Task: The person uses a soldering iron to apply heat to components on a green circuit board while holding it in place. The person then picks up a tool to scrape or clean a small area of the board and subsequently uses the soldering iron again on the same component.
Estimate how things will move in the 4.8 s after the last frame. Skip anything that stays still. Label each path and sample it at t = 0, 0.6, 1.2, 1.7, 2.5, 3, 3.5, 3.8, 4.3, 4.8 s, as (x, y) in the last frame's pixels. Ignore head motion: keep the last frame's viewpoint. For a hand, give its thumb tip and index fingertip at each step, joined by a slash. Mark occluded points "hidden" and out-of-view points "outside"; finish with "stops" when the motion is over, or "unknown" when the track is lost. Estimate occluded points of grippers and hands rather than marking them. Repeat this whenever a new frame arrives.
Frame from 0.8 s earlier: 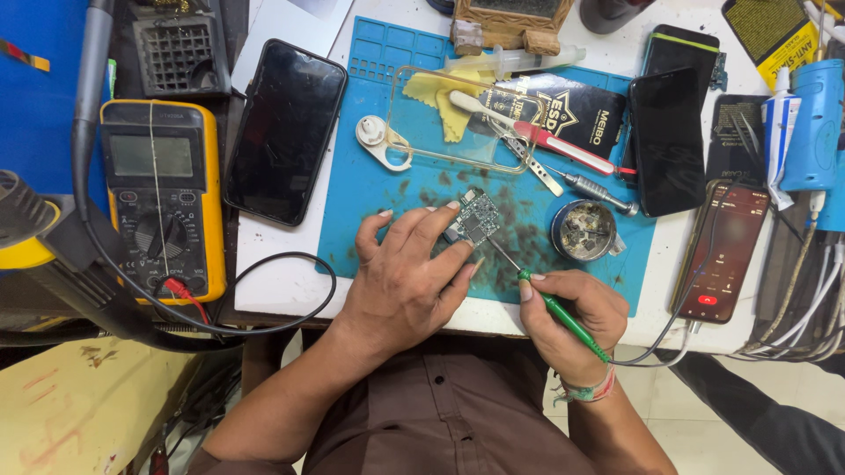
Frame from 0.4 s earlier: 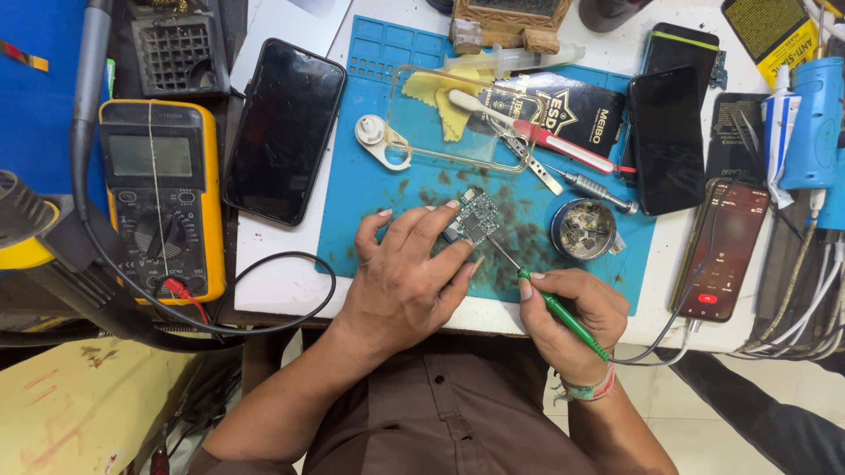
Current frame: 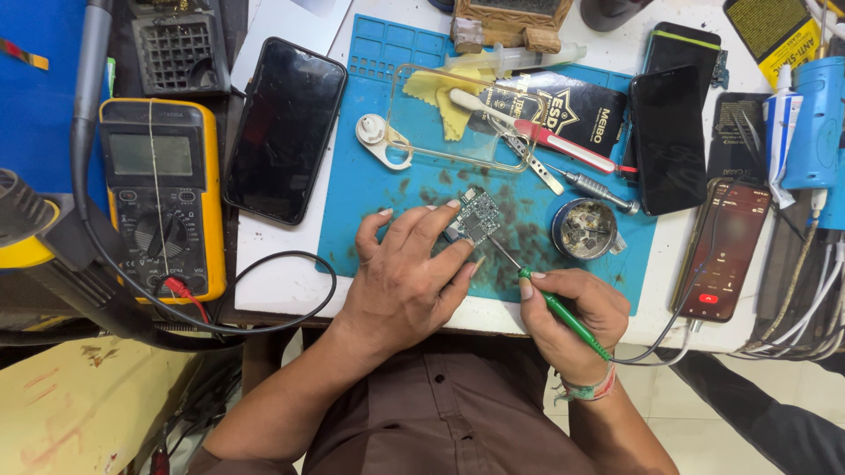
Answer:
green-handled soldering iron: (554, 306) (554, 308) (551, 310) (550, 310) (549, 311) (546, 316) (540, 313) (540, 314) (539, 314) (548, 316)
left hand: (471, 270)/(467, 243) (475, 281)/(465, 244) (474, 286)/(463, 246) (468, 282)/(458, 247) stops
right hand: (527, 283)/(538, 278) (526, 286)/(537, 281) (522, 287)/(533, 283) (521, 288)/(531, 284) (520, 287)/(531, 283) (518, 294)/(530, 289) (512, 295)/(523, 289) (511, 295)/(523, 290) (510, 296)/(522, 290) (526, 296)/(540, 292)

